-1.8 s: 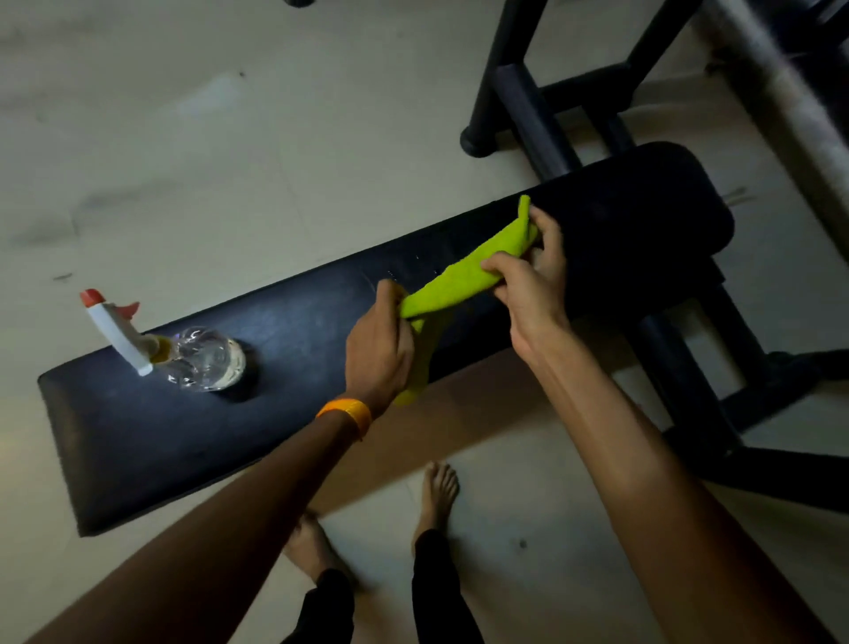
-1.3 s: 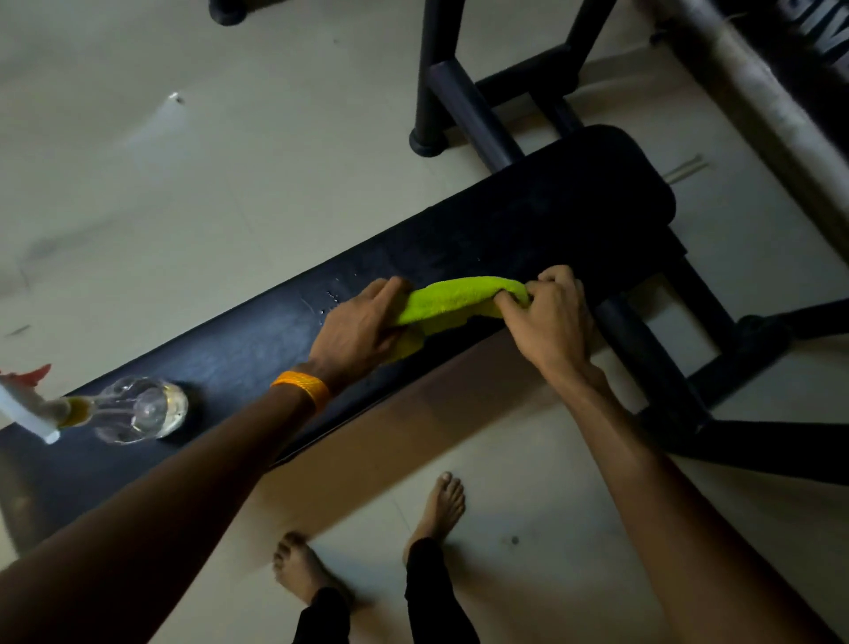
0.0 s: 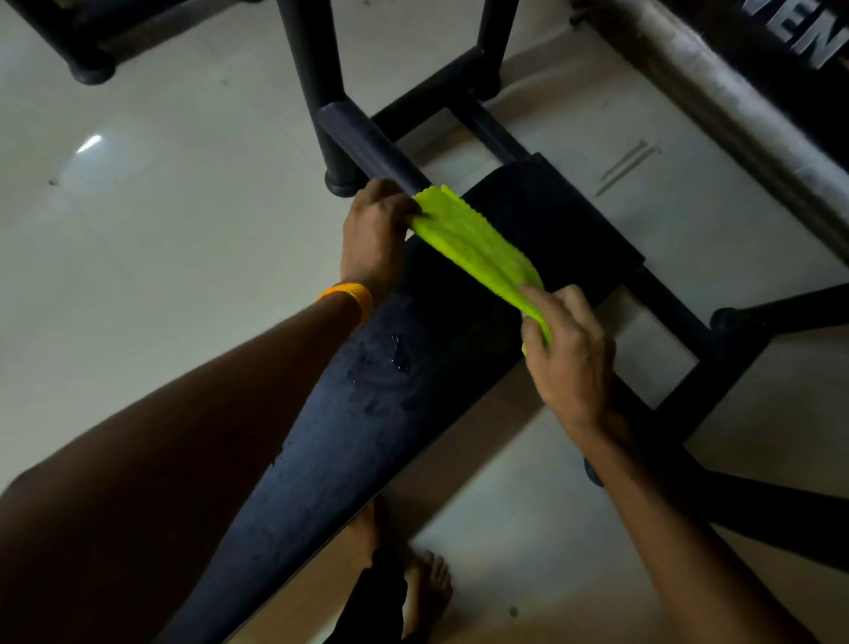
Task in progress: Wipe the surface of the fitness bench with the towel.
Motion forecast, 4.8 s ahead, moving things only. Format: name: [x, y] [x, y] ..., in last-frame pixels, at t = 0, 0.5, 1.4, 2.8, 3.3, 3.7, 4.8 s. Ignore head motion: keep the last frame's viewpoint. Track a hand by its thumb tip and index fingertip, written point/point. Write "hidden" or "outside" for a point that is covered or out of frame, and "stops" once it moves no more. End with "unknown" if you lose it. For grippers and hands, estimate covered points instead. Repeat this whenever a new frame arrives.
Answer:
lime green towel: [480, 250] [440, 312] [474, 267] [471, 305] [521, 304] [515, 260] [537, 253]
left hand: [402, 225]/[414, 213] [373, 332]/[355, 298] [373, 332]/[353, 294] [373, 325]/[354, 295] [453, 261]/[437, 232] stops
right hand: [532, 317]/[527, 287] [416, 314]/[413, 272] [446, 253]/[468, 221] [430, 306]/[432, 260] [498, 308]/[514, 269] [475, 251]/[478, 211] [502, 272]/[521, 231]

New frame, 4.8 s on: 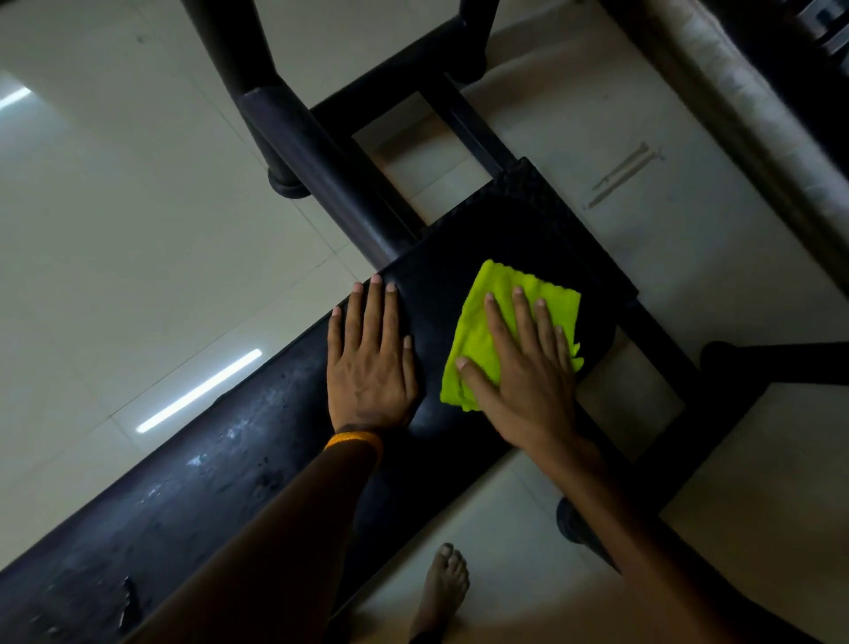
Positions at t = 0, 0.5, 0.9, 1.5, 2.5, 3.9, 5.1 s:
lime green towel: [512, 335] [508, 399] [525, 380] [494, 333] [475, 340] [365, 365] [346, 470]
left hand: [402, 337]/[381, 287] [402, 336]/[381, 286] [402, 337]/[381, 286] [403, 337]/[382, 286] [403, 337]/[382, 286] [237, 498]/[191, 452] [300, 543]/[295, 498]
right hand: [464, 360]/[494, 298] [458, 432]/[487, 357] [489, 355]/[546, 321] [455, 299]/[501, 254] [456, 386]/[459, 328] [319, 354]/[323, 304] [300, 416]/[234, 400]

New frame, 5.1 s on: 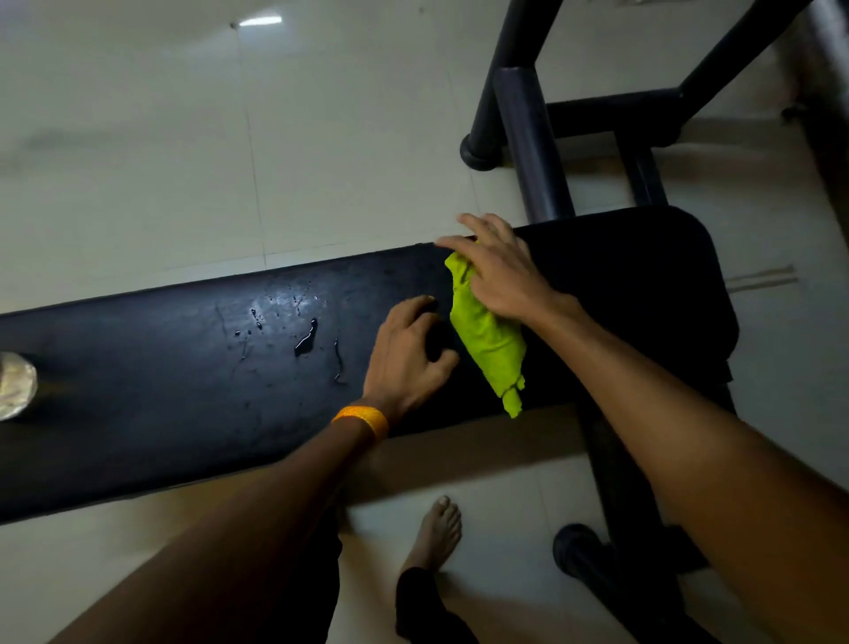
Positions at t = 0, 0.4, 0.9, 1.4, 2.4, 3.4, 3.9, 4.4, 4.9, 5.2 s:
lime green towel: [487, 332] [477, 317] [508, 266] [444, 340] [385, 314] [306, 365] [302, 347] [284, 352] [314, 365] [301, 365]
left hand: [450, 350]/[442, 331] [446, 336]/[433, 333] [406, 230]/[415, 213] [288, 312]/[272, 281] [257, 350]/[234, 306] [224, 363]/[208, 321] [171, 375]/[148, 331] stops
right hand: [481, 275]/[442, 243] [506, 290]/[532, 279] [542, 293]/[550, 271] [425, 353]/[432, 316] [351, 283]/[376, 247] [272, 367]/[266, 325] [246, 308]/[245, 273] [224, 320]/[232, 280] [273, 348]/[302, 298] [259, 327]/[279, 293]

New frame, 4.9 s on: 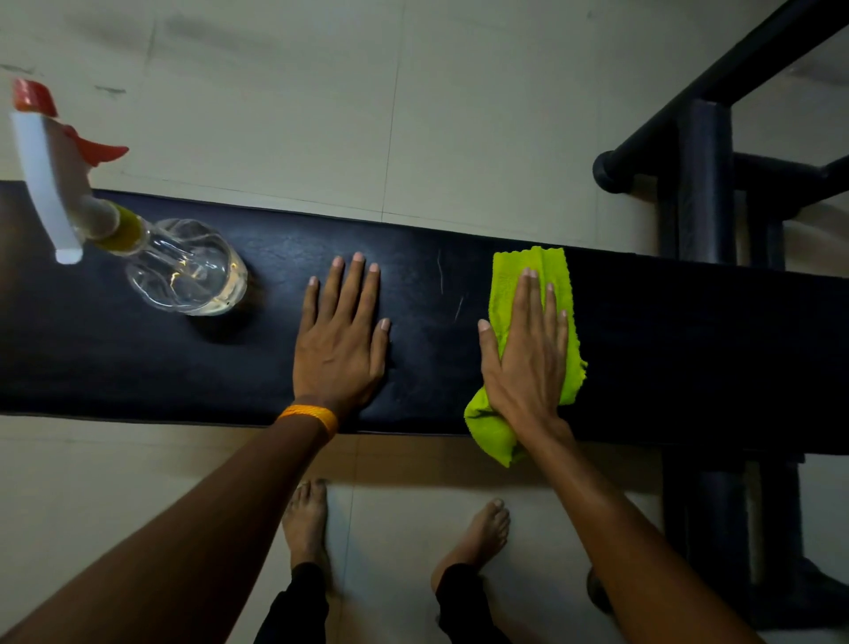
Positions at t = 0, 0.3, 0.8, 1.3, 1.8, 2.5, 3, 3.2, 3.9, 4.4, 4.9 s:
lime green towel: [528, 348] [508, 343] [476, 326] [461, 328] [459, 355] [444, 308] [395, 293] [435, 374] [557, 283] [589, 368] [630, 280]
left hand: [382, 318]/[366, 266] [382, 317]/[368, 265] [358, 322]/[354, 269] [355, 321]/[352, 270] [327, 326]/[319, 276] [328, 329]/[320, 276] [324, 330]/[319, 278] [327, 327]/[319, 277] [423, 311]/[413, 262] [529, 319]/[527, 271] [534, 317]/[528, 271]
right hand: [489, 319]/[529, 277] [484, 294]/[498, 264] [449, 262]/[457, 230] [430, 268]/[441, 233] [438, 333]/[440, 294] [409, 306]/[442, 261] [358, 317]/[375, 269] [423, 402]/[420, 348] [562, 294]/[568, 252] [587, 383]/[598, 332] [610, 280]/[618, 263]

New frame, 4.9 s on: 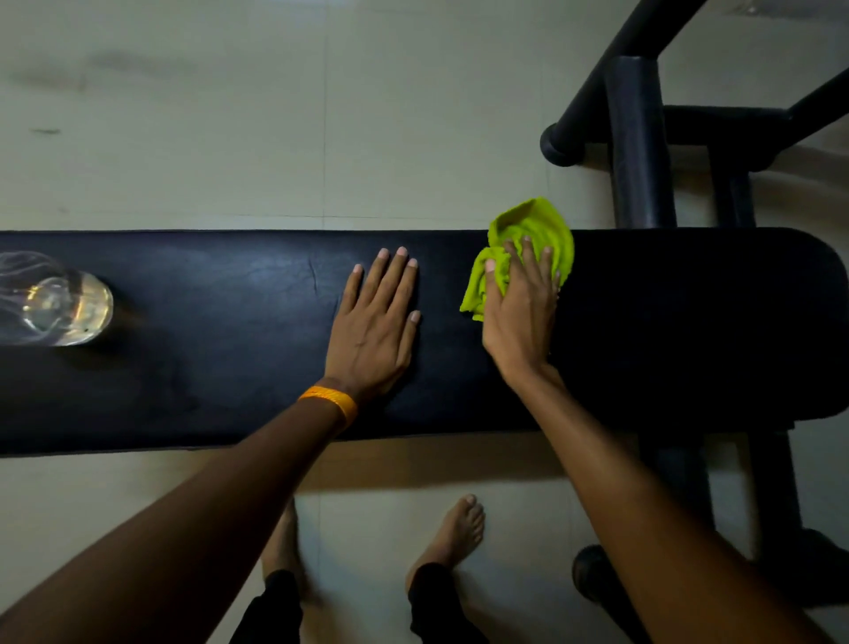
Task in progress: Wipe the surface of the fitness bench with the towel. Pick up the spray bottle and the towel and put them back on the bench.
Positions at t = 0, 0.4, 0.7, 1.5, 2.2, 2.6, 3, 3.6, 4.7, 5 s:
lime green towel: [520, 258] [352, 357] [411, 327] [212, 309] [252, 318] [245, 329] [236, 325] hidden hidden hidden
clear spray bottle with white and red trigger: [48, 300] [48, 300] [48, 300] [48, 300] [48, 300] [43, 289] [43, 272] hidden hidden hidden
left hand: [415, 309]/[408, 262] [266, 363]/[245, 311] [193, 379]/[167, 327] [144, 392]/[131, 340] outside outside unknown
right hand: [494, 261]/[511, 241] [301, 376]/[318, 334] [373, 364]/[410, 322] [171, 339]/[201, 300] [227, 305]/[255, 293] [218, 288]/[252, 301] [191, 207]/[262, 265] unknown

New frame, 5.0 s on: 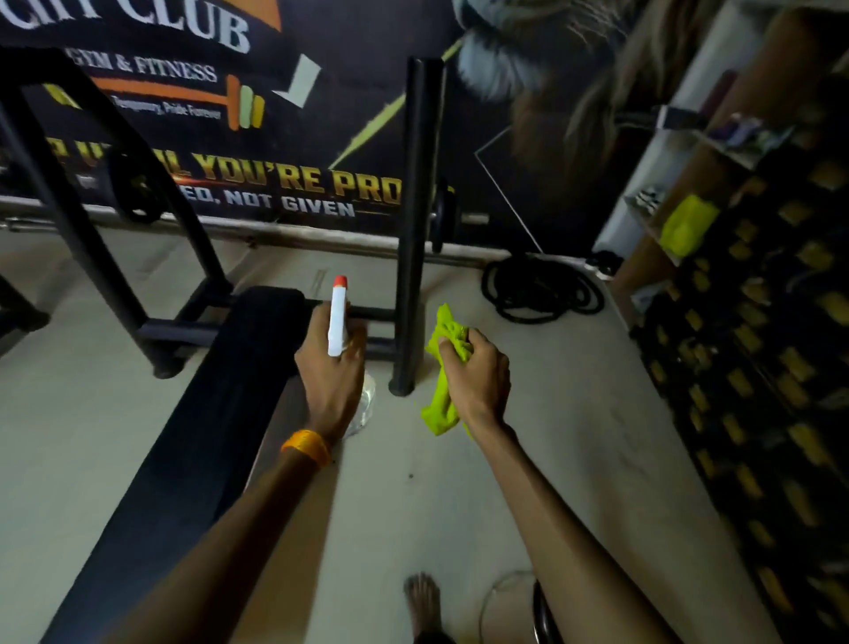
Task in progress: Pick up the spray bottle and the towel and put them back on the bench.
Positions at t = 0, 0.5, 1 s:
lime green towel: [447, 367] [626, 571] [682, 625]
clear spray bottle with white and red trigger: [348, 374] [511, 559] [627, 608]
left hand: [359, 326]/[354, 317] [541, 515]/[526, 482] [645, 573]/[635, 557]
right hand: [444, 340]/[452, 343] [627, 535]/[632, 539] [678, 601]/[677, 595]

